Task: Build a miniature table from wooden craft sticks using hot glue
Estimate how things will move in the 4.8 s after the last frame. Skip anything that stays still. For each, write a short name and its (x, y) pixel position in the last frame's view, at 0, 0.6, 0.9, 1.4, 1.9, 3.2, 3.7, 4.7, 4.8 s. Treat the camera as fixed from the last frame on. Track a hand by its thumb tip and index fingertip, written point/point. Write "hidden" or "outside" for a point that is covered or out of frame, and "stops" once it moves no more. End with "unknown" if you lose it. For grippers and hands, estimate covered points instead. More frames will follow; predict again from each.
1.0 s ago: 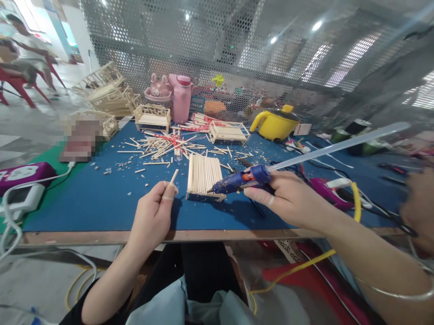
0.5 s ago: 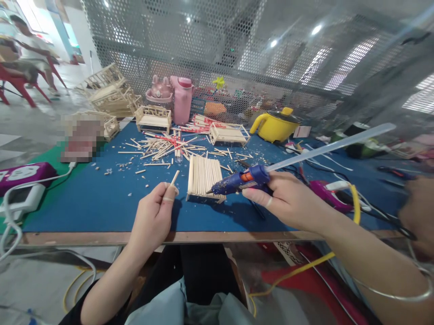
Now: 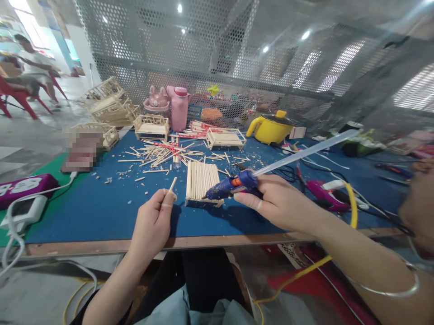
blue hot glue gun: (234, 185) (251, 187) (250, 190) (249, 187) (250, 186) (233, 135) stops
short wooden stick: (172, 187) (173, 187) (173, 188) (173, 187) (173, 187) (182, 206) (213, 216) (207, 200) (207, 200)
left hand: (172, 193)/(172, 208) (174, 193)/(173, 208) (174, 194)/(172, 208) (174, 193)/(174, 206) (173, 193)/(175, 205) (167, 204)/(166, 197) (197, 219)/(207, 199) (192, 198)/(194, 193) (191, 197)/(195, 195)
right hand: (236, 191)/(241, 196) (255, 194)/(255, 199) (254, 197)/(252, 200) (252, 196)/(252, 199) (251, 193)/(259, 204) (241, 132)/(233, 127) (225, 214)/(224, 214) (224, 197)/(222, 202) (224, 198)/(222, 203)

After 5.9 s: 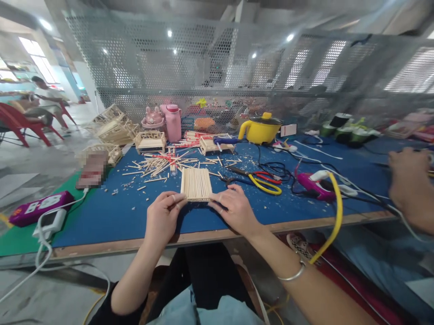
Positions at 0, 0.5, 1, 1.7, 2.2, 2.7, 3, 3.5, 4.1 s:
short wooden stick: (197, 200) (196, 200) (196, 199) (203, 203) (204, 205) (203, 204) (200, 204) (188, 196) hidden
miniature stick table: (197, 184) (197, 184) (195, 184) (203, 188) (204, 189) (204, 189) (203, 190) (199, 187) (195, 183)
left hand: (184, 199)/(187, 196) (185, 201)/(182, 189) (183, 197)/(187, 195) (186, 207)/(188, 189) (189, 200)/(192, 197) (186, 198)/(191, 195) (193, 207)/(187, 206) (191, 197)/(191, 197) (175, 184)/(172, 187)
right hand: (211, 202)/(209, 200) (208, 204)/(208, 194) (214, 200)/(205, 198) (235, 185)/(232, 179) (222, 204)/(218, 205) (232, 197)/(224, 189) (240, 192)/(240, 185) (240, 192)/(240, 185) (222, 202)/(210, 183)

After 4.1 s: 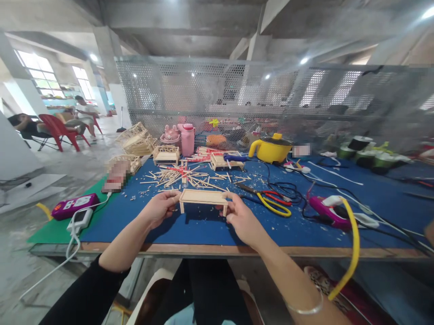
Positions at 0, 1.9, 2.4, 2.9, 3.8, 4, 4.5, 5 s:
thin wooden stick: hidden hidden hidden hidden (214, 223) (212, 226) (204, 219) (205, 219)
right hand: (228, 218)/(217, 198) (211, 178)/(204, 179) (204, 168)/(199, 167) (192, 159)/(191, 162) (218, 217)/(212, 221) (227, 214)/(223, 219) (228, 214)/(229, 207) (223, 219)/(218, 214)

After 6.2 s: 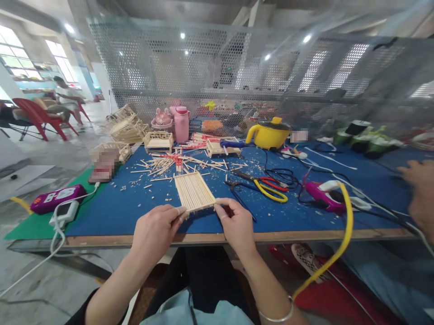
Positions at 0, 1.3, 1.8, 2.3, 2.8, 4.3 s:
thin wooden stick: (201, 208) (201, 208) (201, 206) (208, 199) (198, 190) (189, 168)
left hand: (184, 214)/(184, 212) (182, 215)/(185, 211) (182, 214)/(185, 210) (193, 208)/(194, 207) (181, 203)/(186, 201) (192, 182)/(195, 188)
right hand: (218, 205)/(214, 202) (241, 198)/(232, 216) (216, 210)/(217, 189) (219, 196)/(210, 184) (254, 194)/(256, 197) (244, 208)/(235, 177)

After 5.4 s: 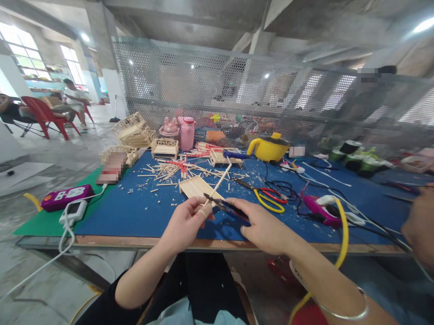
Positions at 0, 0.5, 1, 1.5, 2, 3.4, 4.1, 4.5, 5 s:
thin wooden stick: (213, 192) (205, 200) (204, 198) (204, 196) (201, 206) (212, 206) stops
wooden stick piece: (224, 172) (200, 181) (181, 188) (166, 193) stops
dark blue-handled pliers: (231, 209) (223, 200) (226, 217) (223, 232) (237, 194) (245, 202) stops
left hand: (216, 204)/(213, 207) (212, 196)/(208, 213) (175, 178)/(176, 185) (209, 196)/(206, 210) (199, 209)/(198, 191) (205, 214)/(202, 204) (203, 215)/(202, 213) stops
right hand: (244, 226)/(218, 204) (238, 217)/(223, 195) (243, 243)/(217, 224) (241, 254)/(216, 228) (235, 193)/(238, 182) (225, 201)/(220, 200) (225, 202)/(220, 200) (226, 203)/(219, 200) (235, 201)/(229, 193)

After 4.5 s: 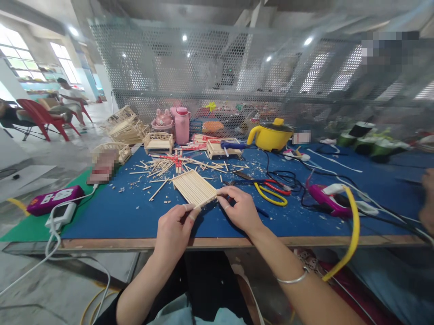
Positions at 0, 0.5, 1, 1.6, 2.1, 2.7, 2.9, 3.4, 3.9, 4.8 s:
thin wooden stick: (207, 200) (206, 203) (190, 227) (187, 201) (187, 201) (188, 211) (185, 211) (196, 215) (199, 211) (180, 212)
yellow and red-handled scissors: (266, 189) (266, 189) (266, 189) (275, 195) (253, 204) (213, 222) (209, 223) (219, 224) (235, 229) (266, 191)
left hand: (196, 210)/(198, 209) (194, 213)/(198, 211) (198, 224)/(207, 227) (190, 200)/(191, 214) (190, 199)/(191, 215) (193, 207)/(199, 212) (191, 207)/(199, 212) (202, 217)/(213, 218) (203, 212)/(209, 210) (184, 201)/(185, 197)
right hand: (222, 197)/(215, 195) (230, 195)/(224, 187) (210, 231)/(206, 236) (284, 201)/(272, 185) unknown

